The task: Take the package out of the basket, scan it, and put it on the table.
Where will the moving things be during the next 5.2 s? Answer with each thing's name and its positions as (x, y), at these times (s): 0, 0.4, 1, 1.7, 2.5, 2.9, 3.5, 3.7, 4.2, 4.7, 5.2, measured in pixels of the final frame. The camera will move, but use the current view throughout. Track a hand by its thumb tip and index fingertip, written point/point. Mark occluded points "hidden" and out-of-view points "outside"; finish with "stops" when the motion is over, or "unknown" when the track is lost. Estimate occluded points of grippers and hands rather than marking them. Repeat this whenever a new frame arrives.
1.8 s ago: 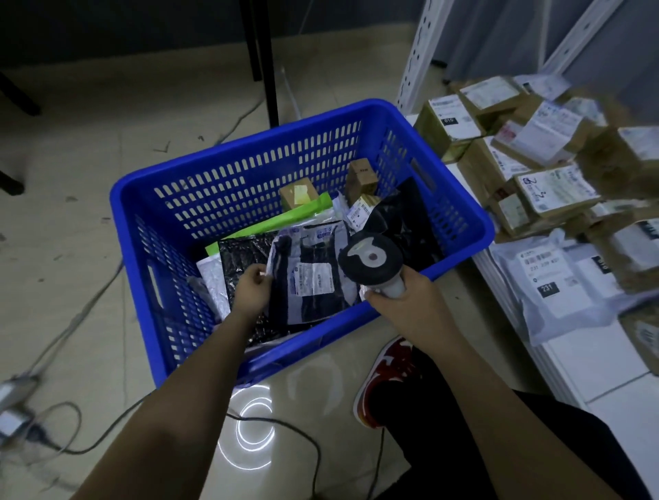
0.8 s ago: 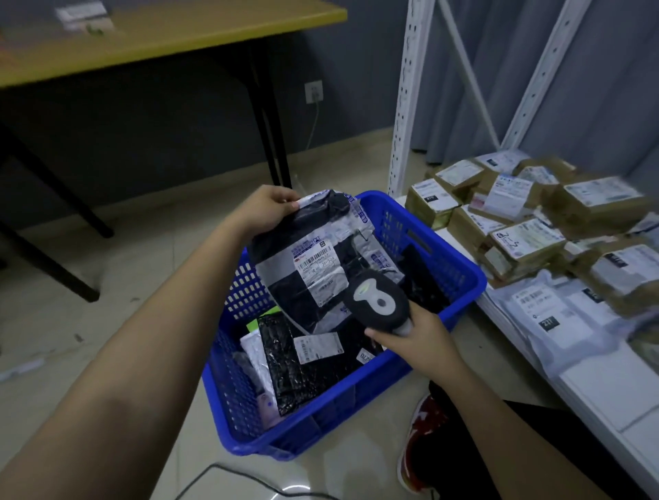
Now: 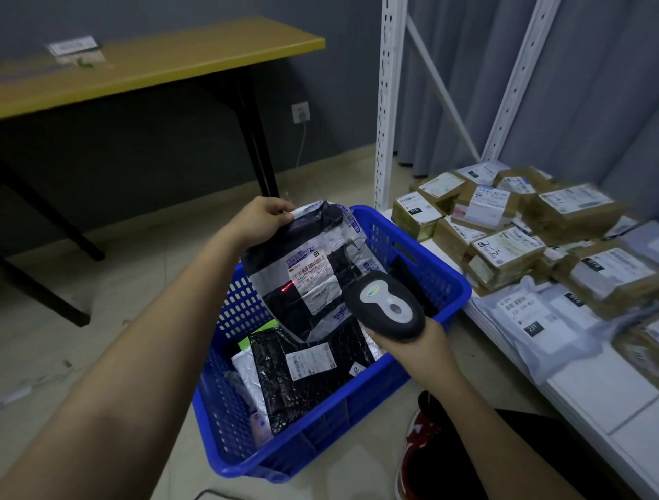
handheld barcode scanner: (386, 307) (428, 295) outside hidden outside outside (384, 314) (359, 304) (335, 304) (345, 297) (373, 278)
black and grey plastic package: (313, 271) (341, 262) outside hidden outside stops
black bubble mailer: (309, 369) (309, 369) (309, 369) (309, 369) (309, 369) (309, 369) (309, 369) (309, 369) (307, 371) (304, 338) (295, 289)
left hand: (292, 213)/(301, 216) (317, 206)/(325, 208) outside unknown
right hand: (369, 335)/(377, 313) (408, 316)/(423, 293) outside unknown

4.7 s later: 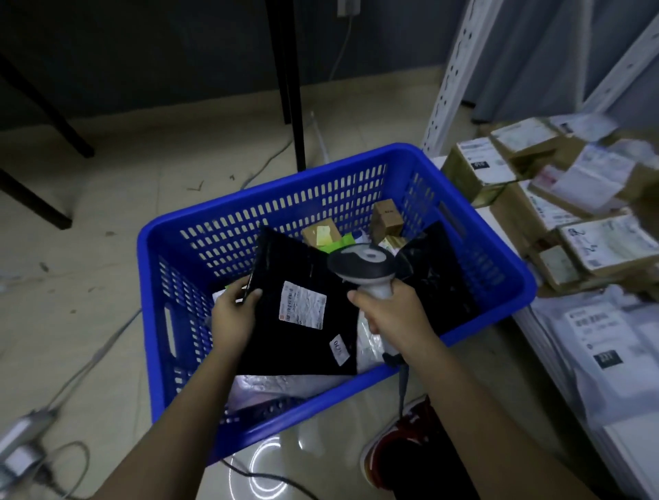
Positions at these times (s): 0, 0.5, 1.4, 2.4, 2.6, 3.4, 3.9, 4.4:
handheld barcode scanner: (367, 270) (432, 270) hidden hidden hidden hidden hidden hidden
black bubble mailer: (301, 309) (298, 258) hidden hidden hidden hidden hidden hidden
left hand: (258, 291)/(258, 280) (285, 160)/(297, 133) unknown
right hand: (351, 293)/(362, 298) (401, 303)/(424, 284) unknown

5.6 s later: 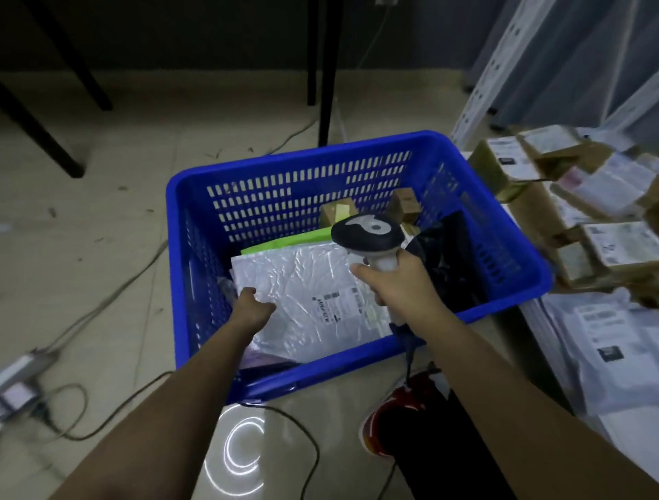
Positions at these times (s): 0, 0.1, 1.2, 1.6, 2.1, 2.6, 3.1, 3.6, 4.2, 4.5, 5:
handheld barcode scanner: (371, 241) (360, 237) (545, 238) outside outside outside outside hidden hidden hidden outside
white bubble mailer: (311, 299) (308, 298) (500, 253) hidden hidden hidden hidden hidden hidden hidden hidden
left hand: (273, 304)/(252, 290) (273, 301)/(246, 286) (410, 175)/(418, 178) outside unknown
right hand: (354, 266)/(366, 269) (345, 260)/(358, 264) (508, 262)/(524, 265) outside outside outside outside unknown

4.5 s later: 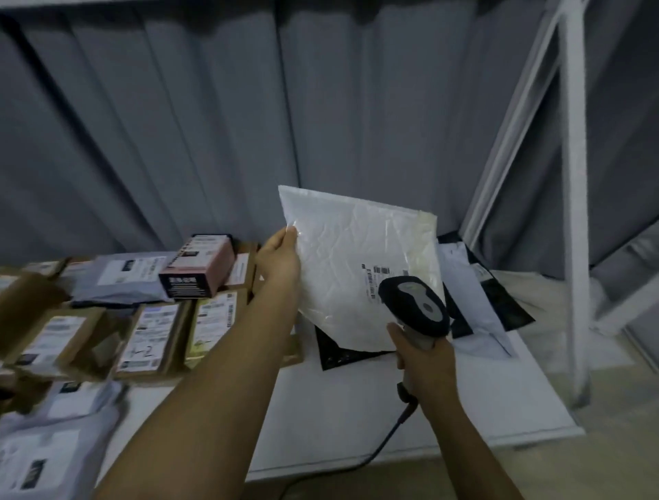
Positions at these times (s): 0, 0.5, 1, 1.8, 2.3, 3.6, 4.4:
handheld barcode scanner: (415, 311) (422, 322) (436, 336) (395, 336) (198, 307) outside outside
white bubble mailer: (362, 268) (394, 297) (400, 294) (390, 290) (362, 337) stops
left hand: (292, 227)/(292, 226) (350, 300)/(344, 268) (361, 339)/(365, 316) (355, 341)/(358, 316) (141, 342)/(156, 322) outside unknown
right hand: (391, 328)/(404, 350) (402, 332)/(410, 353) (416, 349)/(423, 370) (379, 350)/(385, 365) (187, 335)/(209, 298) outside outside

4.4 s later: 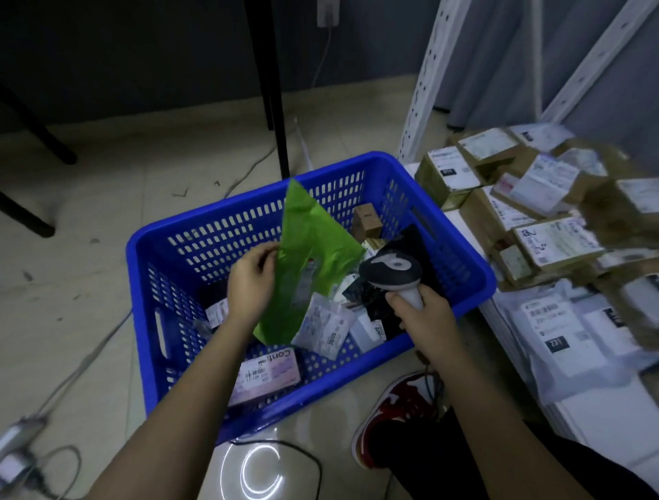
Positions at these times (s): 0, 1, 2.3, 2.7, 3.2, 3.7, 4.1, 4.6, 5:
handheld barcode scanner: (394, 276) outside (627, 358) (640, 369) outside hidden hidden hidden outside
green mailer bag: (306, 263) hidden (500, 289) (501, 292) (556, 310) hidden hidden hidden outside
left hand: (271, 251)/(281, 242) outside (407, 225)/(410, 217) (409, 225)/(412, 216) (467, 229)/(482, 222) unknown
right hand: (389, 291)/(390, 294) outside (575, 363)/(600, 389) (583, 371)/(617, 404) (631, 383)/(656, 422) unknown

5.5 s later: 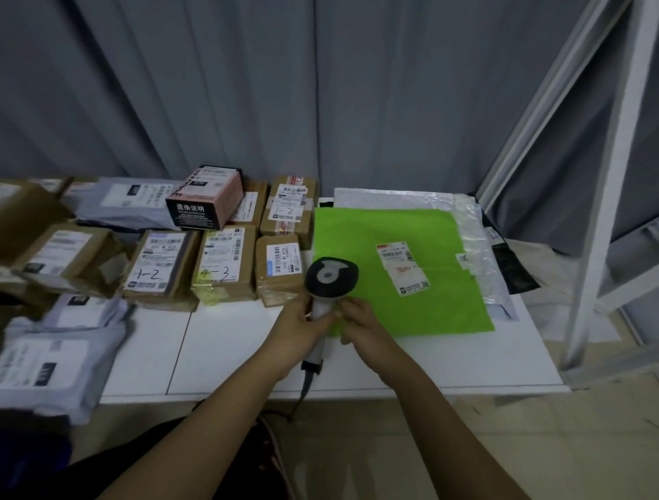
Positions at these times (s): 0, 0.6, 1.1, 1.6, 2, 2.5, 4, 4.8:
handheld barcode scanner: (328, 287) (276, 281) (229, 277) outside outside outside outside outside
green mailer bag: (399, 270) (394, 248) (392, 252) (392, 252) hidden hidden hidden hidden
left hand: (339, 310)/(338, 294) (282, 305)/(281, 294) (246, 297)/(240, 280) outside outside outside outside unknown
right hand: (337, 331)/(323, 311) (408, 283)/(411, 276) (330, 318)/(328, 309) outside outside outside outside outside

